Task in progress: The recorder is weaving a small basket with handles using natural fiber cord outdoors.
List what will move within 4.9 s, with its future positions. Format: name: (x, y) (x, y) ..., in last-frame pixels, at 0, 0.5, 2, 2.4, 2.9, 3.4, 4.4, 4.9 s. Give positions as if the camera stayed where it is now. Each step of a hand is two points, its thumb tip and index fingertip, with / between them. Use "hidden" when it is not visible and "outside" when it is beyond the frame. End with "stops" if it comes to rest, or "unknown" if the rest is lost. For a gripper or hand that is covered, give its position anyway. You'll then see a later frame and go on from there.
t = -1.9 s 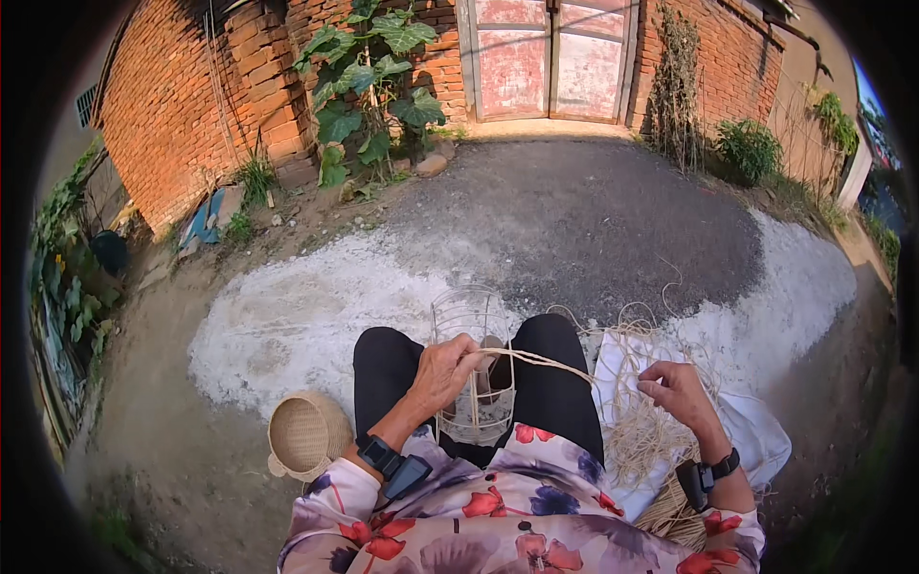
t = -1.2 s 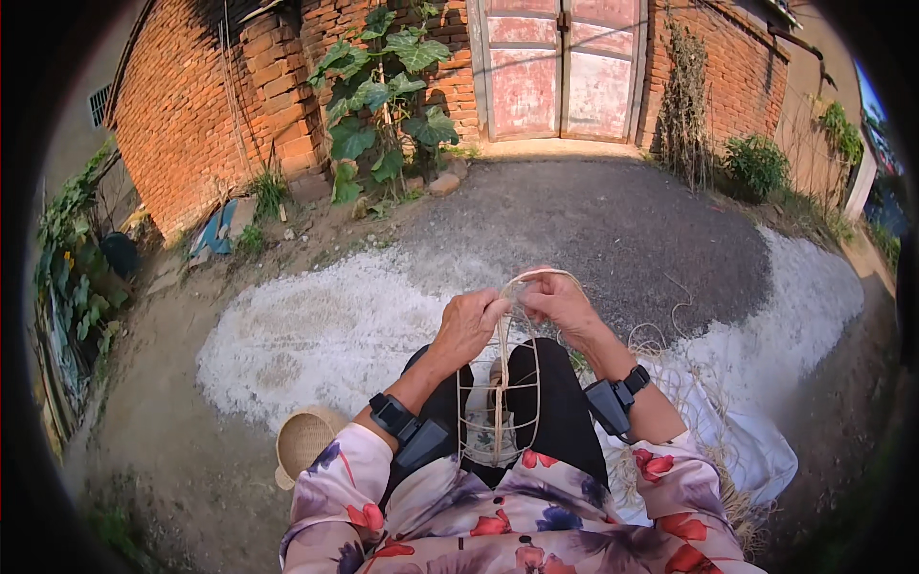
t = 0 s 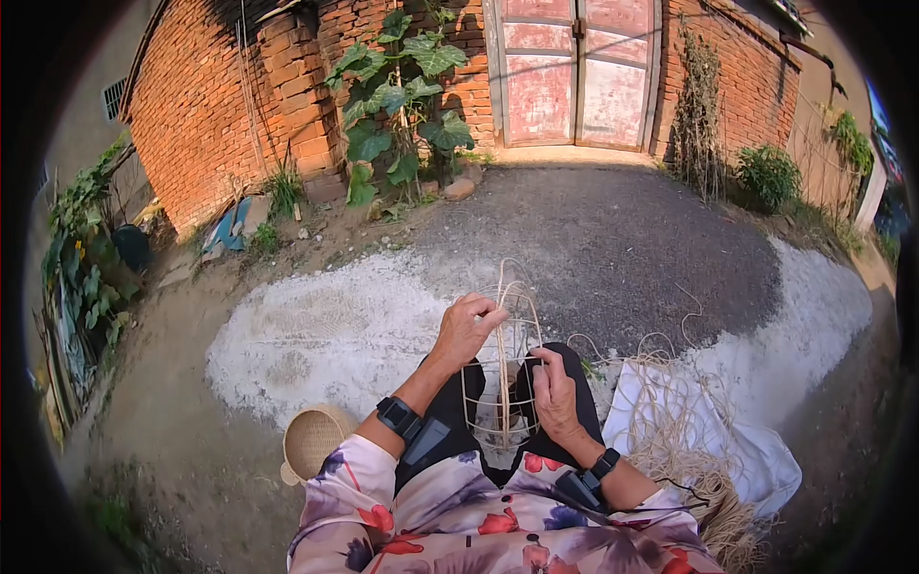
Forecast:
wire basket frame: (503, 366) (506, 379) (495, 380) (497, 381) (498, 384) (502, 389) (486, 380) (496, 376)
natural fiber cord strands: (503, 342) (508, 351) (502, 364) (499, 364) (587, 359) (510, 350) (483, 342) (491, 346)
left hand: (503, 311)/(496, 313) (510, 315)/(507, 327) (499, 332)/(497, 341) (501, 335)/(497, 341) (514, 381)/(505, 383) (516, 337)/(507, 342) (470, 296)/(471, 309) (480, 289)/(484, 299)
right hand: (538, 367)/(537, 352) (523, 305)/(533, 308) (516, 352)/(518, 340) (504, 321)/(516, 319) (732, 329)/(737, 330) (541, 369)/(536, 370) (524, 384)/(512, 381) (517, 434)/(513, 424)

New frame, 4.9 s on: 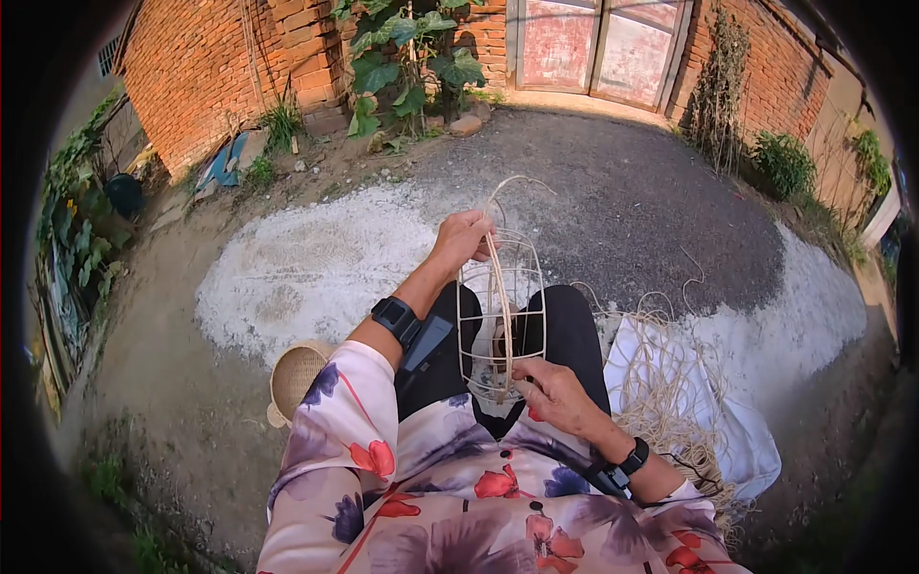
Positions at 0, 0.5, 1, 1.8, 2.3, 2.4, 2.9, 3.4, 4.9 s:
natural fiber cord strands: (498, 283) (508, 291) (513, 299) (512, 256) (546, 350) (549, 337) (535, 308) (536, 324) (514, 304)
left hand: (489, 220)/(493, 232) (519, 253)/(516, 268) (524, 268)/(522, 282) (515, 279)/(507, 282) (523, 373)/(508, 367) (524, 370)/(510, 363) (508, 351)/(500, 346) (508, 358)/(501, 354) (513, 315)/(499, 323)
right hand: (521, 382)/(516, 370) (522, 392)/(516, 381) (514, 326)/(524, 322) (511, 247)/(516, 257) (561, 333)/(549, 343) (569, 318)/(555, 325) (543, 282)/(553, 293) (539, 298)/(547, 300) (583, 321)/(578, 327)

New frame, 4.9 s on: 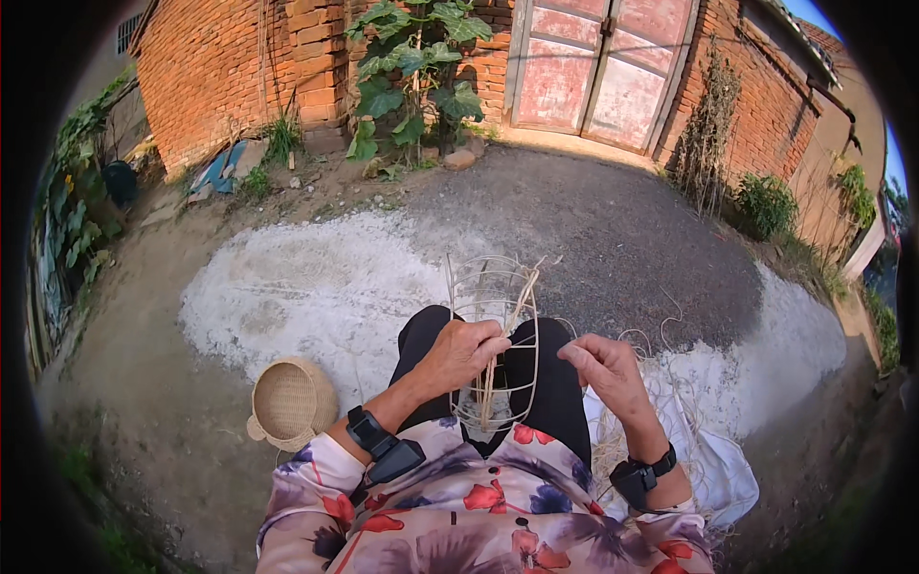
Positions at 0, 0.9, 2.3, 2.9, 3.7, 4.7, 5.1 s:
natural fiber cord strands: (505, 333) (509, 352) (494, 284) (480, 334) (482, 335) (491, 329) (493, 329)
left hand: (504, 343)/(491, 350) (483, 362)/(491, 354) (497, 247)/(487, 255) (478, 291)/(476, 303) (484, 326)/(485, 321) (479, 337)/(479, 340) (496, 340)/(486, 339)
right hand: (570, 349)/(564, 355) (528, 372)/(525, 404) (520, 253)/(524, 262) (517, 339)/(516, 321) (511, 358)/(526, 334) (488, 319)/(504, 322) (492, 318)/(503, 324)

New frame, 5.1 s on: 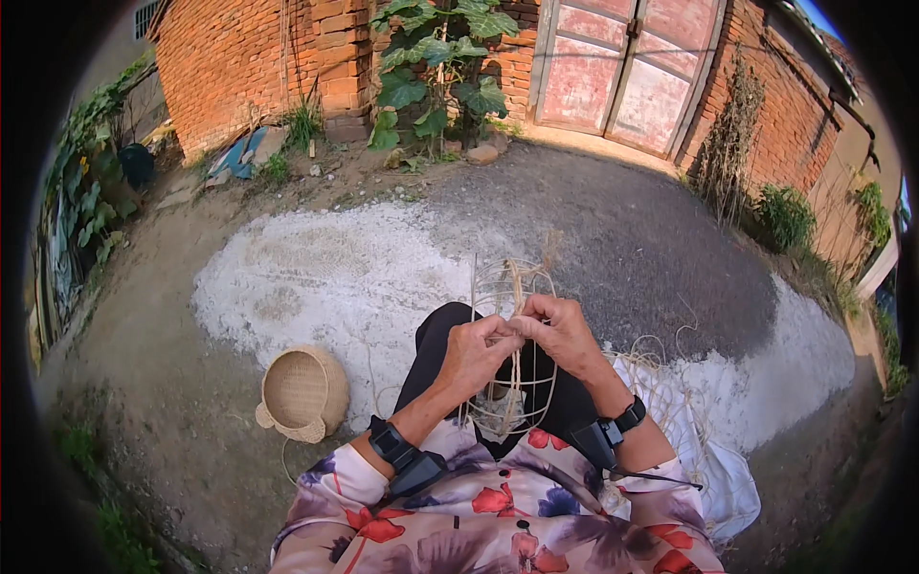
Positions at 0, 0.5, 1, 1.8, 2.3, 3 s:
natural fiber cord strands: (517, 330) (519, 333) (518, 330) (518, 317) (530, 316) (532, 313)
left hand: (520, 341)/(509, 340) (518, 337)/(512, 338) (503, 320)/(499, 320) (501, 308)/(494, 313) (512, 313)/(507, 317) (515, 313)/(511, 317)
right hand: (517, 318)/(528, 325) (527, 328)/(529, 327) (531, 324)/(535, 324) (520, 314)/(522, 311) (536, 307)/(549, 305) (538, 315)/(541, 319)

